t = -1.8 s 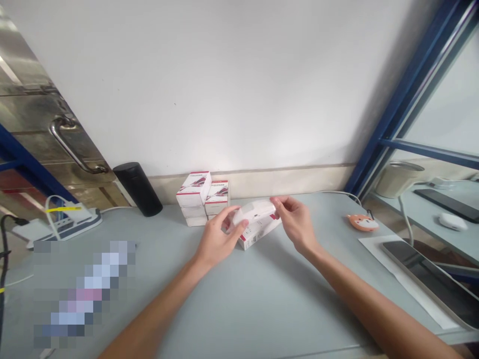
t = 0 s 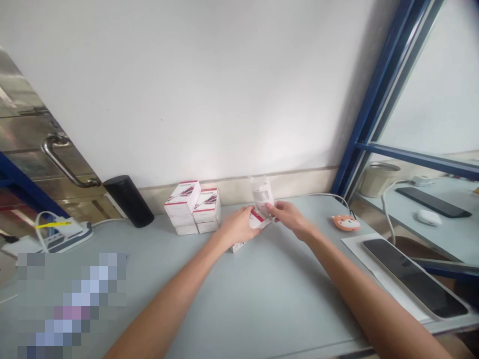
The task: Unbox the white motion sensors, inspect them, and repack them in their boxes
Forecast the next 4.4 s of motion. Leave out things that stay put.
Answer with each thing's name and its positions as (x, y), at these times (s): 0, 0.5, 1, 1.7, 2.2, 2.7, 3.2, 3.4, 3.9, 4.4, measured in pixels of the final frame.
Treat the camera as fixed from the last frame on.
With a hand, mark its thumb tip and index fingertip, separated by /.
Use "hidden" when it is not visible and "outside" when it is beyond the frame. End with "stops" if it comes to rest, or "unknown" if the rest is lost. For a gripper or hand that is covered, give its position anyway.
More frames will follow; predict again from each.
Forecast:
white motion sensor in clear bag: (262, 194) (253, 189) (233, 206) hidden hidden hidden hidden hidden hidden hidden
white and red sensor box: (253, 225) (248, 216) (238, 240) (228, 233) (222, 241) (224, 240) (223, 243) (227, 243) (223, 231) (210, 203)
left hand: (263, 228)/(259, 215) (260, 218)/(236, 195) (244, 210)/(233, 188) (218, 229)/(225, 213) (222, 238)/(227, 225) (225, 239)/(231, 229) (226, 240)/(216, 224) (228, 241)/(227, 222) (210, 226)/(211, 221) (182, 210)/(167, 200)
right hand: (265, 203)/(268, 214) (255, 205)/(253, 210) (245, 224)/(243, 217) (243, 223)/(242, 213) (237, 235)/(233, 226) (239, 234)/(243, 199) (240, 228)/(236, 226) (240, 223)/(238, 224) (233, 250)/(232, 211) (214, 216)/(207, 201)

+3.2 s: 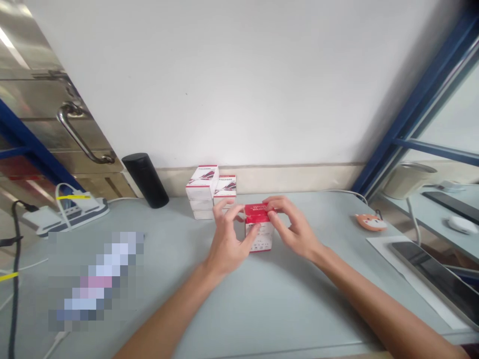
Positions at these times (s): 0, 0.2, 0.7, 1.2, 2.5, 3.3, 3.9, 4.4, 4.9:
white and red sensor box: (259, 227) (262, 229) (253, 216) (239, 186) (225, 181) (226, 181) (226, 179) (226, 180) (274, 184)
white and red sensor box: (202, 182) (202, 182) (202, 182) (202, 182) (201, 181) (201, 181) (203, 181) (201, 180) (250, 183)
white and red sensor box: (201, 204) (201, 204) (201, 204) (201, 204) (201, 203) (203, 204) (206, 203) (204, 202) (251, 207)
white and red sensor box: (204, 214) (204, 214) (204, 214) (204, 214) (207, 215) (208, 215) (210, 214) (206, 214) (252, 219)
white and red sensor box: (225, 189) (225, 189) (225, 189) (225, 189) (225, 203) (226, 202) (227, 202) (226, 202) (273, 207)
white and red sensor box: (223, 212) (223, 212) (223, 212) (223, 212) (224, 214) (225, 214) (228, 213) (227, 212) (273, 218)
left hand: (254, 226)/(247, 208) (255, 227)/(257, 207) (237, 210)/(236, 205) (204, 192)/(188, 180) (207, 192)/(198, 187) (207, 191)/(201, 189) (201, 201)/(182, 184) (200, 191)/(190, 182) (252, 201)/(239, 185)
right hand: (271, 215)/(266, 213) (272, 209)/(268, 210) (261, 237)/(259, 197) (238, 201)/(233, 184) (231, 212)/(237, 183) (233, 216)/(239, 184) (363, 219)/(351, 215) (291, 218)/(280, 218) (285, 201)/(281, 191)

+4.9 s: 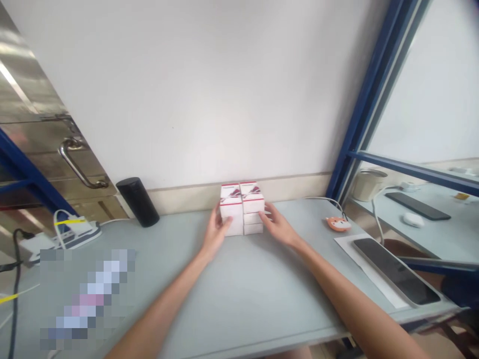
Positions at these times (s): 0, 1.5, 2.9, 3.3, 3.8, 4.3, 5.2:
white and red sensor box: (252, 197) (297, 188) (299, 187) (299, 187) (293, 188) stops
white and red sensor box: (231, 198) (277, 188) (278, 189) (279, 188) (276, 190) (271, 192) (238, 226)
white and red sensor box: (233, 219) (280, 206) (275, 207) (276, 207) (257, 209) stops
white and red sensor box: (234, 230) (279, 216) (277, 217) (277, 216) (269, 220) stops
white and red sensor box: (253, 218) (297, 206) (296, 205) (296, 205) (295, 207) stops
white and red sensor box: (253, 228) (296, 215) (296, 214) (295, 215) hidden hidden (294, 217)
left hand: (231, 215)/(222, 201) (246, 222)/(249, 215) (237, 236)/(244, 231) (238, 235)/(244, 231) (238, 236)/(245, 232) (241, 231)/(244, 223) (243, 238)/(245, 217)
right hand: (261, 212)/(260, 203) (303, 195)/(299, 194) (303, 197)/(300, 196) (304, 197)/(308, 193) (286, 207)/(286, 187) (273, 212)/(277, 205) (261, 225)/(257, 210)

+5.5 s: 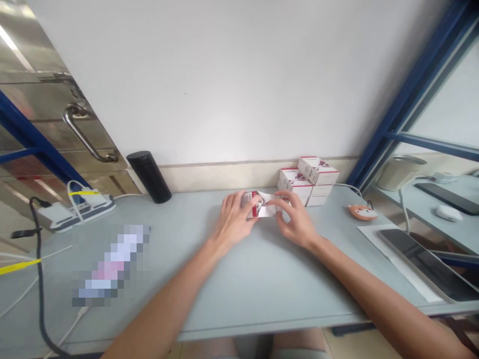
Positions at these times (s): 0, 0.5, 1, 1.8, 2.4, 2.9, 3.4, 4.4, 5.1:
white and red sensor box: (254, 204) (252, 210) (248, 209) (247, 206) (251, 211) (243, 205) (226, 200) (219, 200) (219, 200)
white motion sensor with antenna: hidden hidden hidden hidden hidden (259, 202) (268, 204) (262, 201) (248, 212)
clear plastic bag: hidden hidden hidden hidden hidden (262, 205) (272, 202) (266, 192) (263, 192)
left hand: (255, 216)/(259, 198) (254, 218)/(270, 199) (252, 217)/(266, 198) (253, 218)/(259, 196) (260, 223)/(266, 202) (249, 217)/(254, 194) (229, 206)/(232, 191) (254, 207)/(265, 207) (244, 201)/(255, 202)
right hand: (281, 213)/(268, 205) (265, 220)/(265, 209) (265, 219)/(263, 220) (274, 212)/(267, 213) (266, 222)/(265, 223) (272, 210)/(269, 210) (289, 190)/(288, 195) (281, 166)/(279, 173) (273, 195)/(263, 191)

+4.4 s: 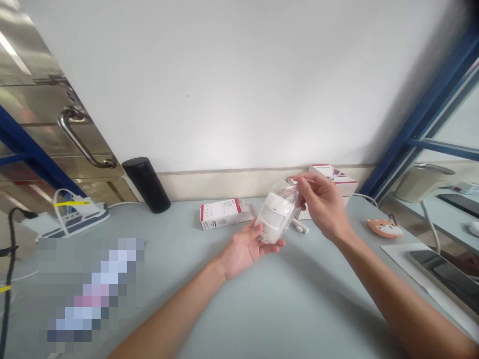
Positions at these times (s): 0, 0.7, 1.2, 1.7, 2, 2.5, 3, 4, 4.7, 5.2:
white motion sensor with antenna: (274, 217) (256, 227) (258, 237) (258, 239) (260, 242) (265, 251) (268, 255) (264, 257) (250, 244) (238, 228)
clear plastic bag: (279, 207) (273, 205) (270, 206) (270, 206) (270, 206) (270, 206) (270, 206) (270, 206) (270, 206) (272, 209)
left hand: (264, 224)/(276, 223) (251, 215)/(264, 216) (251, 229)/(267, 228) (249, 233)/(265, 228) (250, 232)/(270, 240) (257, 238)/(273, 252) (259, 240)/(275, 255) (252, 246)/(265, 247) (240, 235)/(257, 234) (230, 225)/(243, 219)
right hand: (298, 178)/(293, 184) (284, 207)/(272, 203) (274, 205)/(267, 214) (269, 209)/(268, 225) (289, 188)/(285, 200) (333, 165)/(328, 177) (354, 160)/(355, 172) (330, 175)/(333, 189) (276, 221)/(269, 224) (281, 210)/(278, 211)

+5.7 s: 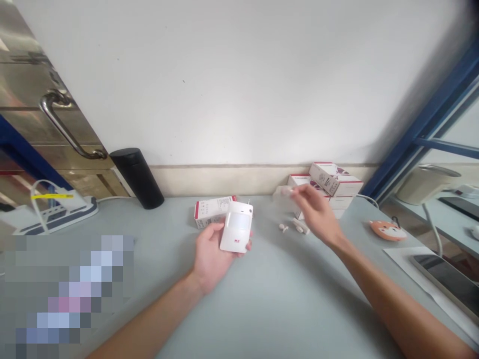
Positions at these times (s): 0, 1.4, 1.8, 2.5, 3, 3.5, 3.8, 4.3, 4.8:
white motion sensor with antenna: (237, 227) (244, 240) (246, 239) (252, 239) (258, 224) (253, 225) (252, 225) (244, 225) (232, 217)
clear plastic bag: (285, 198) (289, 206) (285, 198) (268, 201) (266, 205) (253, 213) (253, 220) (245, 222) (236, 218)
left hand: (228, 225)/(241, 219) (233, 229)/(254, 235) (234, 229)/(254, 231) (242, 225)/(249, 209) (244, 225)/(244, 219) (251, 236)/(252, 224) (254, 240)/(251, 216) (246, 225)/(245, 216) (230, 211)/(232, 202)
right hand: (293, 196)/(292, 199) (303, 193)/(299, 194) (313, 179)/(284, 184) (268, 215)/(255, 219) (254, 230)/(252, 220) (253, 246)/(249, 221) (251, 246)/(247, 230) (254, 244)/(258, 246) (262, 220)/(261, 205)

